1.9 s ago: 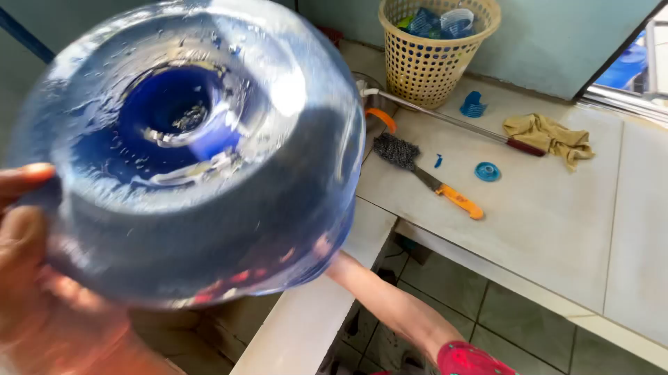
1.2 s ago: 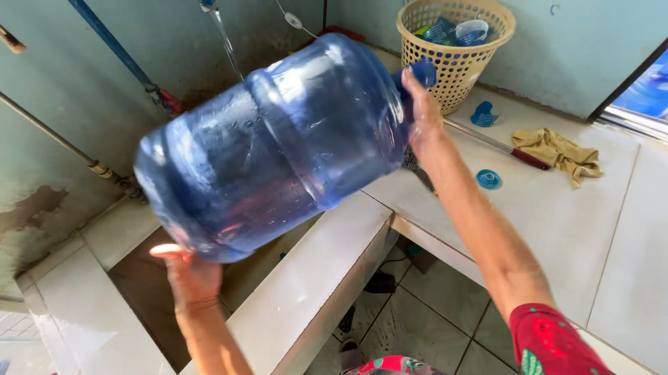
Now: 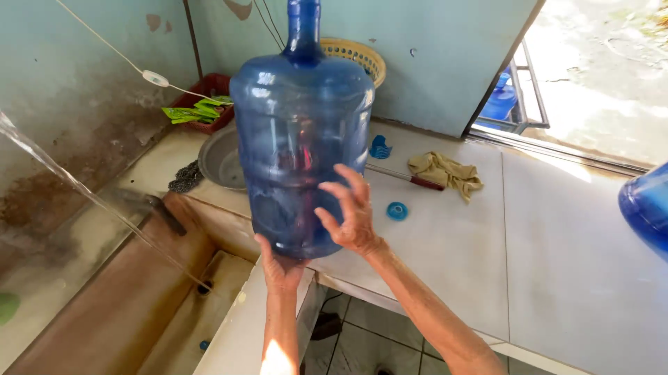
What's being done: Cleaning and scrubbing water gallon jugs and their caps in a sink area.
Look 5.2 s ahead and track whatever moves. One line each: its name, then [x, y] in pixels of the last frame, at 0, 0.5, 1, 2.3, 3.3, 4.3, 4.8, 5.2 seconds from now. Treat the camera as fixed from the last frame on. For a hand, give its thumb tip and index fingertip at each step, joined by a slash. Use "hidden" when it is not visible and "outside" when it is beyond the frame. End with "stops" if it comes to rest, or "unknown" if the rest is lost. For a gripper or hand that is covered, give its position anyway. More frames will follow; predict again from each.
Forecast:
blue water gallon jug: [301, 146] [295, 142] [641, 271] [652, 280] hidden hidden hidden hidden
round blue jug cap: [397, 211] [397, 211] [397, 211] [388, 211] [134, 230] [147, 238] [163, 235] [147, 235]
left hand: [259, 240]/[284, 220] [270, 243]/[285, 231] [500, 286]/[500, 287] [402, 213]/[392, 197] [113, 239]/[123, 229] [113, 238]/[129, 224] [128, 237]/[137, 219] [107, 236]/[119, 218]
right hand: [319, 207]/[327, 183] [393, 164]/[386, 150] outside [519, 253]/[532, 239] [118, 228]/[124, 221] [142, 249]/[128, 245] [135, 243]/[134, 231] [144, 240]/[136, 218]

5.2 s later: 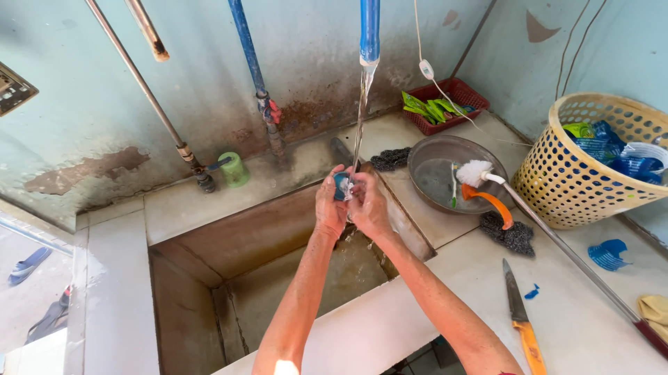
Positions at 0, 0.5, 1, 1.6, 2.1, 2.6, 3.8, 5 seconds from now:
round blue jug cap: [342, 186] [353, 212] [452, 238] outside hidden hidden hidden hidden
left hand: [330, 177]/[342, 166] [351, 211]/[360, 208] [416, 225]/[418, 218] [371, 249]/[364, 241] [367, 252]/[362, 241] [338, 249]/[334, 222] outside outside
right hand: [350, 196]/[355, 176] [359, 209]/[362, 200] [441, 245]/[450, 220] outside outside [344, 254]/[346, 235] outside outside

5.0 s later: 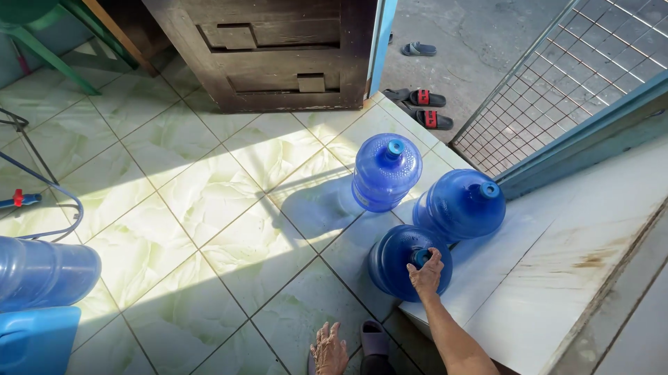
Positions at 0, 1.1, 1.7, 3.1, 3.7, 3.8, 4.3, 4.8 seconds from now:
dark blue water gallon jug: [407, 265] hidden hidden outside outside outside outside outside
round blue jug cap: [421, 256] hidden hidden outside outside outside outside hidden
left hand: [343, 343]/[336, 323] outside unknown

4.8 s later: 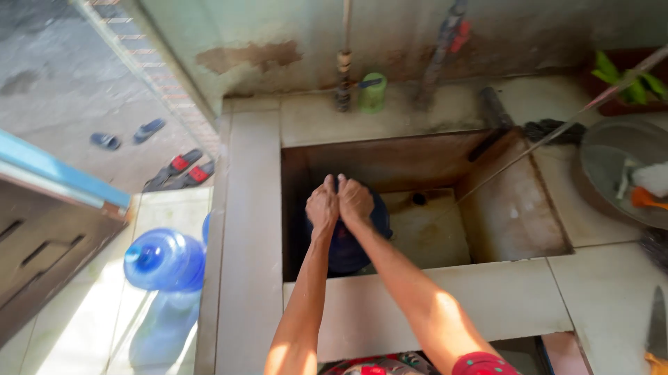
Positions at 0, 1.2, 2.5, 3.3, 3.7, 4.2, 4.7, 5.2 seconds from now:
round blue jug cap: hidden hidden [463, 175] [388, 216] [397, 213] [407, 212] [403, 203] [403, 204]
white and green toothbrush: [624, 179] [624, 179] [591, 174] [438, 225] [404, 227] [411, 212] [409, 220] [414, 219]
left hand: [334, 178]/[336, 189] [338, 188]/[341, 197] [465, 174]/[462, 164] [373, 202]/[397, 202] [376, 200]/[403, 202] [390, 196]/[415, 198] [385, 193]/[409, 191] [384, 193]/[407, 190]
right hand: [340, 177]/[347, 191] [354, 182]/[353, 194] [592, 186]/[600, 179] [452, 241]/[446, 219] [417, 244]/[409, 223] [425, 236]/[415, 214] [429, 240]/[419, 219] [429, 244]/[422, 220]

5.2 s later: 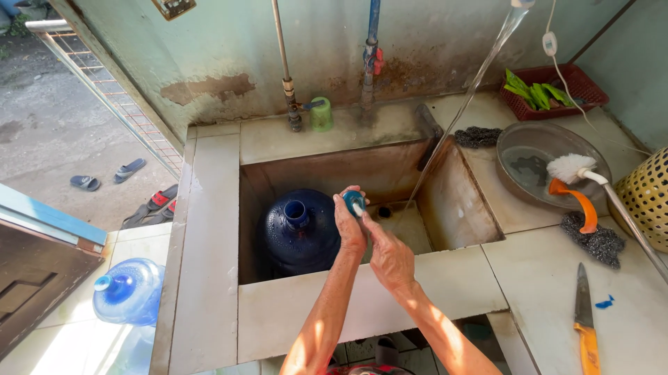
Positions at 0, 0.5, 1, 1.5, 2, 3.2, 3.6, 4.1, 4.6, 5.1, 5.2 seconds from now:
round blue jug cap: [353, 202] [360, 189] [364, 189] [364, 193] [375, 200] [379, 195] [381, 197] [383, 196] [377, 197] [384, 202] [386, 200]
white and green toothbrush: [361, 214] [381, 200] [368, 206] [379, 206] [389, 202] [395, 209] [396, 209] [399, 199] [393, 205] [402, 206] [407, 204]
left hand: [334, 193]/[355, 188] [341, 174]/[365, 179] [347, 176]/[371, 183] [347, 178]/[372, 184] [357, 183]/[383, 193] [364, 184]/[388, 187] [365, 189]/[387, 187] [364, 188]/[386, 183] [367, 188]/[371, 186] [372, 186]/[378, 186] [373, 185]/[381, 185]
right hand: [375, 234]/[365, 212] [392, 222]/[384, 203] [386, 226]/[371, 206] [393, 226]/[381, 205] [406, 227]/[389, 205] [403, 227]/[393, 206] [399, 223]/[392, 205] [398, 220]/[392, 200] [396, 223]/[392, 206] [405, 226]/[398, 205] [413, 226]/[402, 204]

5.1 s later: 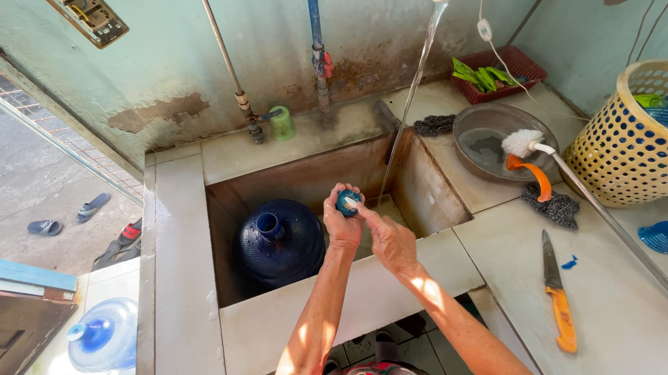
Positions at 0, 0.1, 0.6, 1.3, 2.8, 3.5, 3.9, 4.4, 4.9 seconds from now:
round blue jug cap: [349, 203] [350, 201] [353, 193] [356, 203] [356, 192] [363, 194] [383, 179] [386, 162] [384, 168]
white and green toothbrush: [356, 206] [360, 204] [367, 209] [384, 207] [370, 204] [369, 207] [393, 192] [407, 151] [407, 163]
left hand: [334, 190]/[340, 189] [335, 189]/[342, 188] [344, 185]/[354, 183] [352, 186]/[364, 192] [343, 176]/[357, 177] [346, 177]/[366, 183] [362, 164]/[384, 167] [377, 158]/[384, 150] [388, 163]/[382, 162]
right hand: [371, 224]/[360, 205] [379, 223]/[364, 203] [366, 218]/[360, 206] [387, 213]/[365, 204] [381, 222]/[369, 203] [395, 224]/[377, 203] [400, 202]/[397, 190] [389, 163]/[393, 159] [388, 170]/[387, 167]

